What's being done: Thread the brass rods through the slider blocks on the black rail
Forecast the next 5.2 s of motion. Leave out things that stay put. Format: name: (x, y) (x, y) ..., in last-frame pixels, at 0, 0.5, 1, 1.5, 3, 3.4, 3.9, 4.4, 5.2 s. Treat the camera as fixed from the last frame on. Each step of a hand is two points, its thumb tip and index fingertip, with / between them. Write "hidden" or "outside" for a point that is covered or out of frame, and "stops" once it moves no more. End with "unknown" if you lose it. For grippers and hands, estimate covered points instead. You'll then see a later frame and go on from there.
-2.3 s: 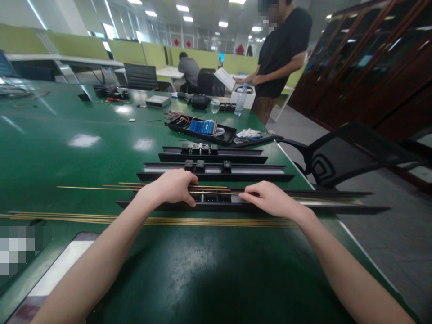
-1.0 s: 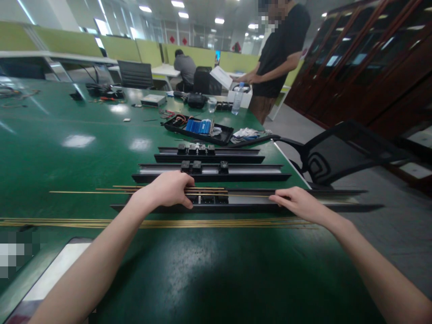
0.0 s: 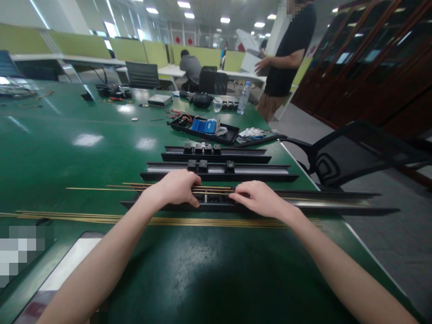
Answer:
right hand: (230, 195)/(239, 203) (230, 194)/(240, 203) (232, 195)/(243, 204) (238, 196)/(243, 204) (257, 197)/(268, 207) (262, 199)/(274, 206) (271, 190)/(270, 195) (228, 192)/(237, 205) (234, 198)/(243, 209)

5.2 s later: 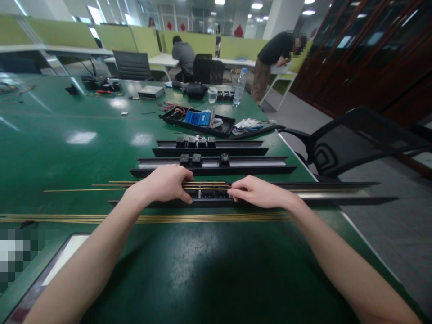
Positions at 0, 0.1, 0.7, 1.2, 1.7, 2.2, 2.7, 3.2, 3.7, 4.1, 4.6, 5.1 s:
left hand: (193, 201)/(189, 186) (193, 201)/(189, 186) (193, 200)/(190, 186) (194, 200)/(189, 186) (196, 201)/(192, 186) (197, 204)/(193, 186) (197, 204)/(193, 185) (196, 207)/(191, 186) (183, 202)/(183, 186) stops
right hand: (227, 193)/(238, 204) (227, 193)/(237, 204) (225, 190)/(236, 201) (224, 190)/(232, 200) (222, 190)/(229, 199) (222, 190)/(230, 199) (221, 188)/(229, 197) (221, 191)/(230, 199) (230, 186)/(239, 197) (233, 187)/(242, 198) (234, 187)/(244, 198) (236, 188)/(245, 197)

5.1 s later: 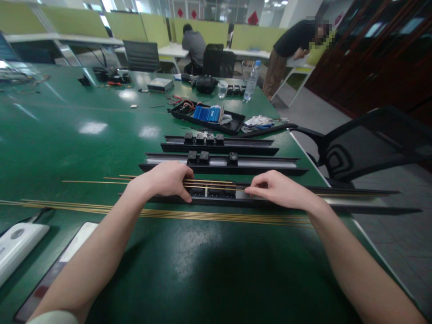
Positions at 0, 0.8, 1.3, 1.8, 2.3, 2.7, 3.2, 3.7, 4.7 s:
right hand: (245, 190)/(253, 199) (255, 195)/(254, 196) (261, 195)/(265, 196) (267, 195)/(273, 198) (265, 185)/(262, 191) (229, 188)/(238, 197) (232, 188)/(241, 199) (238, 188)/(246, 200) (248, 193)/(251, 199)

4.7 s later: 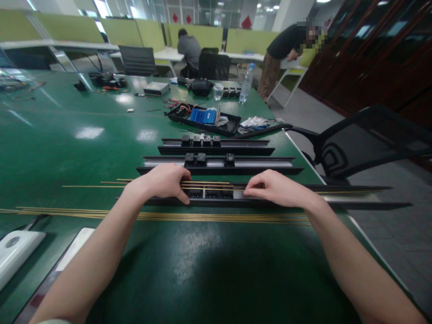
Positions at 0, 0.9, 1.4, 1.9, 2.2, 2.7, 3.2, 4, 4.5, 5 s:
right hand: (244, 192)/(248, 198) (251, 192)/(253, 196) (256, 193)/(268, 203) (264, 193)/(279, 202) (269, 193)/(283, 202) (275, 194)/(288, 202) (266, 190)/(264, 192) (228, 190)/(235, 195) stops

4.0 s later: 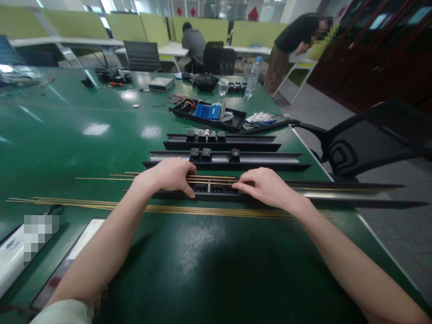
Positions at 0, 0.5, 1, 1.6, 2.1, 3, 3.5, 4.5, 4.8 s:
right hand: (234, 185)/(241, 190) (233, 185)/(240, 192) (235, 185)/(240, 190) (239, 186)/(246, 190) (247, 185)/(249, 187) (270, 186)/(275, 189) (287, 188)/(284, 186) (330, 192)/(319, 191) (336, 193)/(323, 191)

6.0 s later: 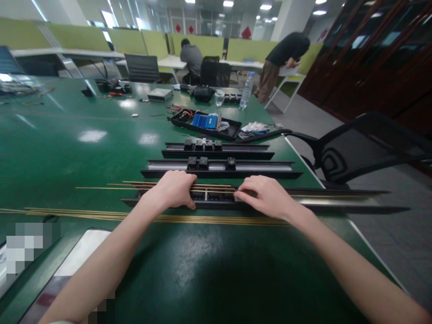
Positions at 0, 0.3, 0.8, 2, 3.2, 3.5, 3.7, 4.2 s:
right hand: (237, 193)/(242, 195) (230, 192)/(236, 199) (232, 192)/(236, 200) (241, 193)/(246, 201) (275, 196)/(276, 199) (284, 197)/(284, 198) (290, 197)/(289, 198) (301, 190)/(300, 191)

